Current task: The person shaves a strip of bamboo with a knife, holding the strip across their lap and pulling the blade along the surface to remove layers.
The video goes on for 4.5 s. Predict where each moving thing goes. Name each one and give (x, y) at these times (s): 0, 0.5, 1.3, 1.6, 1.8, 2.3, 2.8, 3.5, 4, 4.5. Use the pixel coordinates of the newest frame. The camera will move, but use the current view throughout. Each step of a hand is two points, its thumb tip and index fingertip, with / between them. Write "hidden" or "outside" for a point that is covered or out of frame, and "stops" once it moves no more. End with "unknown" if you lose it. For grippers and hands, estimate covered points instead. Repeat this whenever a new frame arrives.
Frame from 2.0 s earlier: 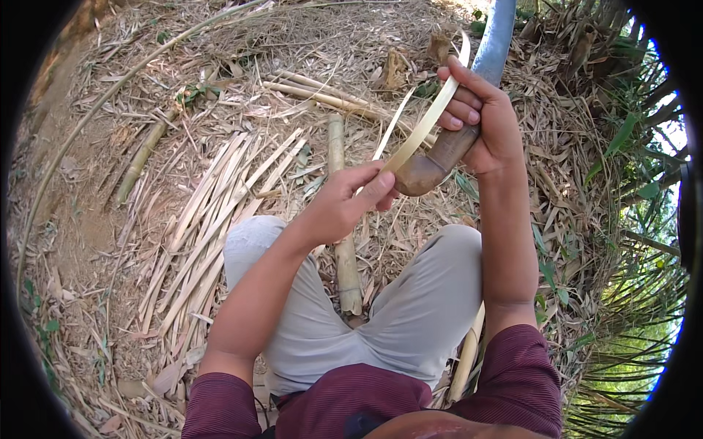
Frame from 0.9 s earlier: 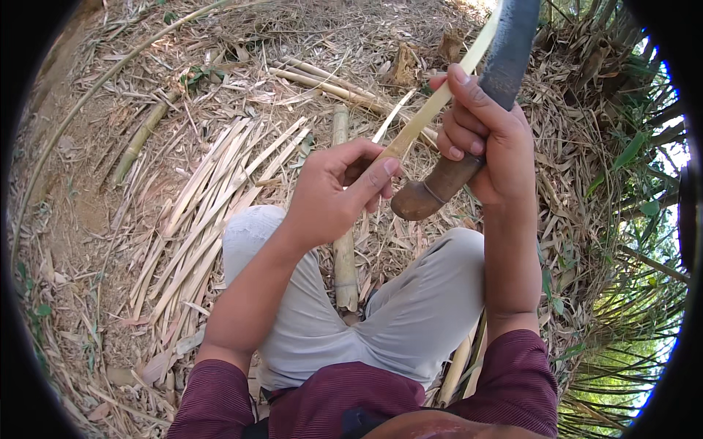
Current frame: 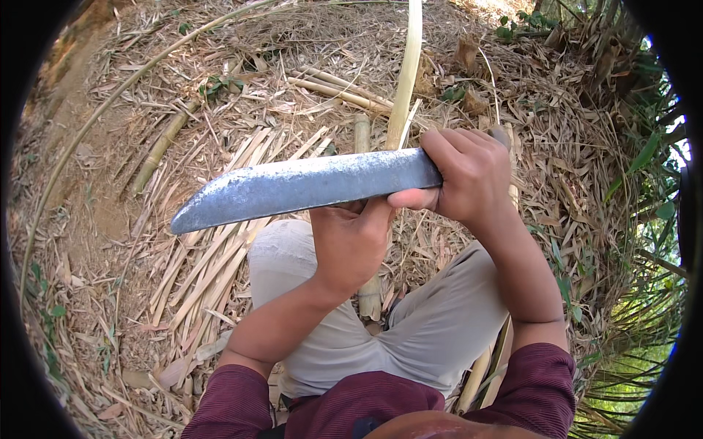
machete with wooden handle: (351, 178) (369, 140) (336, 174) (349, 185) (357, 171) (562, 102) (435, 64) (571, 120) (389, 262) (424, 290)
long thin bamboo strip: (397, 130) (394, 110) (392, 127) (393, 140) (396, 135) (362, 132) (310, 139) (395, 164) (435, 241) (464, 288)
left hand: (389, 183)/(389, 183) (398, 158)/(402, 157) (391, 183)/(400, 189) (395, 191)/(403, 197) (392, 184)/(398, 194) (365, 156)/(381, 173) (314, 151)/(383, 191) (395, 186)/(410, 232) (426, 277)/(428, 287) (441, 317)/(437, 336)
right hand: (381, 204)/(440, 162) (404, 168)/(460, 143) (378, 207)/(439, 163) (380, 212)/(445, 167) (393, 193)/(448, 161) (555, 101)/(528, 129) (460, 125)/(458, 155) (515, 244)/(473, 220) (418, 296)/(456, 264) (437, 325)/(472, 312)

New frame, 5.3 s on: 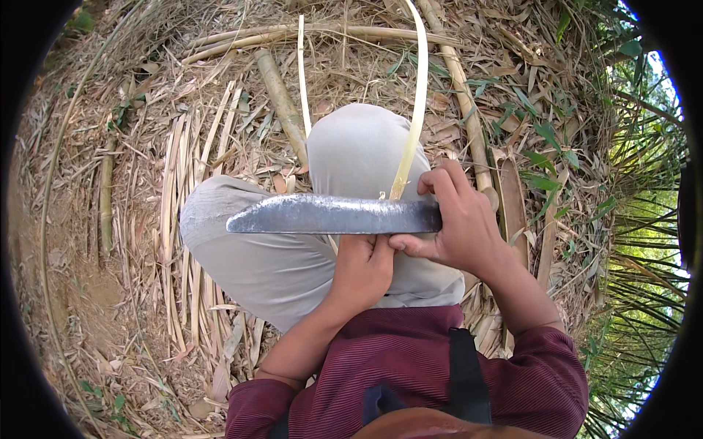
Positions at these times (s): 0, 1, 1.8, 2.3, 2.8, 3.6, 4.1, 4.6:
machete with wooden handle: (362, 216) (391, 189) (362, 174) (492, 95) (304, 181) (231, 177) (252, 79) (246, 184)
long thin bamboo strip: (400, 184) (394, 168) (386, 152) (421, 222) (349, 133) (246, 114) (288, 134) (269, 105)
left hand: (388, 218)/(396, 237) (390, 192)/(393, 224) (391, 191)/(395, 224) (405, 242)/(402, 270) (351, 170)/(374, 177) (271, 149)/(284, 147) (312, 167)/(320, 174) (292, 149)/(303, 145)
right hand: (391, 246)/(430, 190) (449, 253)/(447, 217) (438, 192)/(444, 175) (483, 97)/(494, 102) (404, 177)/(403, 130) (283, 130)/(284, 117) (305, 66)/(314, 64) (311, 122)/(287, 115)

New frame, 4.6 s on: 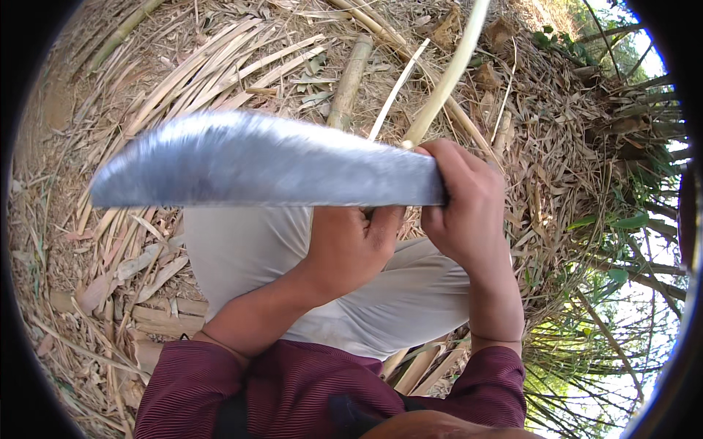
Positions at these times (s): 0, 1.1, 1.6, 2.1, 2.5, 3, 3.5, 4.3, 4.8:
machete with wooden handle: (319, 167) (543, 89) (511, 104) (511, 127) (327, 155) (331, 196) (340, 218) (337, 195) (323, 189)
long thin bamboo strip: (417, 132) (391, 136) (421, 165) (435, 200) (396, 135) (402, 161) (401, 172) (360, 156) (387, 161)
left hand: (401, 188)/(407, 191) (394, 159)/(409, 171) (412, 179)/(413, 219) (400, 188)/(410, 247) (363, 174)/(385, 213) (373, 207)/(380, 221) (366, 204)/(382, 216) (358, 209)/(377, 199) (379, 213)/(379, 195)
right hand: (429, 180)/(424, 158) (503, 120)/(485, 166) (441, 130)/(424, 151) (473, 133)/(471, 185) (405, 200)/(427, 192) (367, 237)/(438, 200) (383, 253)/(436, 198) (380, 236)/(432, 191) (354, 229)/(416, 195)

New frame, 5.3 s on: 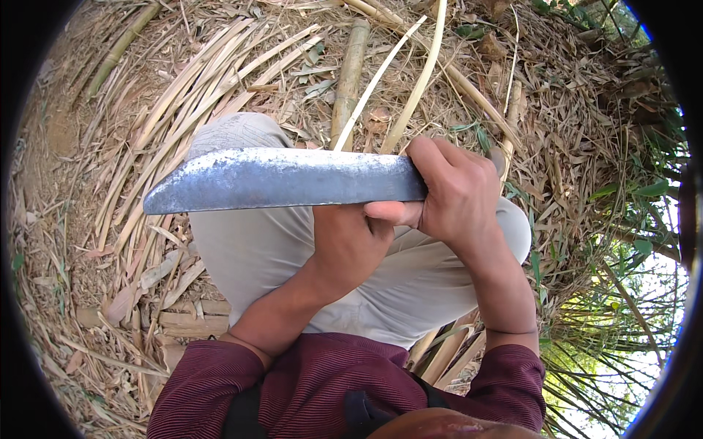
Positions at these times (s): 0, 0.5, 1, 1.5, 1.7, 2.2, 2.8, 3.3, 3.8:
machete with wooden handle: (330, 178) (357, 147) (388, 58) (344, 183) (352, 178) (396, 141) (385, 154) (434, 64) (356, 195)
long thin bamboo strip: (391, 143) (406, 120) (391, 131) (400, 145) (405, 140) (413, 111) (416, 123) (388, 149) (396, 156)
left hand: (384, 191)/(384, 170) (383, 170)/(389, 174) (387, 161)/(392, 197) (382, 198)/(394, 191) (384, 186)/(396, 176) (399, 161)/(396, 191) (397, 174)/(395, 209) (381, 172)/(384, 210) (379, 202)/(391, 219)
right hand: (361, 213)/(429, 173) (388, 185)/(448, 151) (452, 175)/(491, 161) (380, 218)/(439, 172) (387, 209)/(442, 163) (426, 173)/(479, 145) (414, 183)/(469, 146) (491, 153)/(510, 157) (387, 226)/(442, 178)

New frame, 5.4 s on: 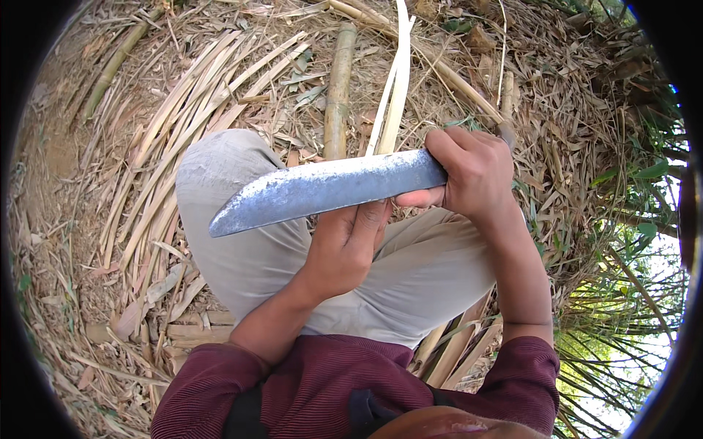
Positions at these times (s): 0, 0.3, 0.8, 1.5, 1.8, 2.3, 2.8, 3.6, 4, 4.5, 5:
machete with wooden handle: (362, 180) (537, 62) (546, 77) (550, 89) (505, 77) (526, 74) (511, 91) (475, 96) (474, 89) (472, 92) (480, 88)
long thin bamboo strip: (388, 143) (366, 165) (379, 171) (386, 175) (395, 184) (399, 178) (420, 205) (411, 186) (406, 188) (414, 193) (401, 195)
left hand: (380, 195)/(384, 220) (356, 193)/(361, 230) (373, 196)/(375, 229) (381, 199)/(379, 233) (387, 207)/(382, 238) (385, 198)/(380, 231) (400, 223)/(389, 250) (396, 207)/(405, 217) (397, 212)/(401, 229) (407, 210)/(417, 226) (388, 212)/(397, 230)
right hand: (393, 198)/(449, 159) (539, 90)/(515, 126) (418, 129)/(441, 116) (496, 69)/(493, 70) (466, 88)/(456, 100) (457, 97)/(463, 106) (477, 88)/(470, 107) (440, 104)/(454, 128) (439, 101)/(426, 115) (432, 117)/(462, 136) (441, 103)/(464, 121)

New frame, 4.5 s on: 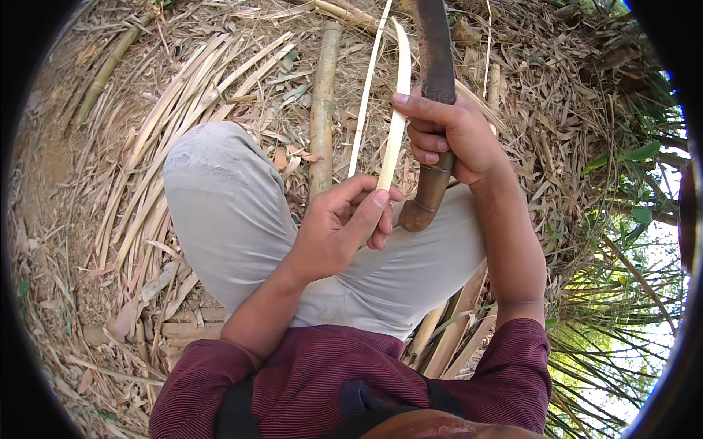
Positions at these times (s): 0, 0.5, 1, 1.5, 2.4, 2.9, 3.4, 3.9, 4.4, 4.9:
machete with wooden handle: (437, 71) (447, 68) (447, 72) (442, 76) (459, 68) (299, 170) (302, 191) (442, 51) (459, 55) (400, 73)
long thin bamboo strip: (387, 173) (374, 176) (374, 177) (381, 181) (370, 163) (331, 138) (345, 150) (334, 155) (368, 188) (347, 159)
left hand: (381, 190)/(393, 206) (362, 193)/(373, 211) (363, 192)/(371, 205) (368, 198)/(370, 209) (355, 180)/(372, 196) (330, 180)/(344, 184) (345, 198)/(351, 191) (332, 176)/(342, 205) (359, 207)/(364, 233) (357, 170)/(370, 176)
right hand: (400, 98)/(431, 115) (409, 85)/(433, 102) (420, 85)/(450, 110) (419, 87)/(448, 112) (418, 78)/(412, 103) (330, 207)/(384, 175) (337, 216)/(392, 171) (442, 104)/(445, 146) (410, 88)/(397, 95) (357, 150)/(363, 152)

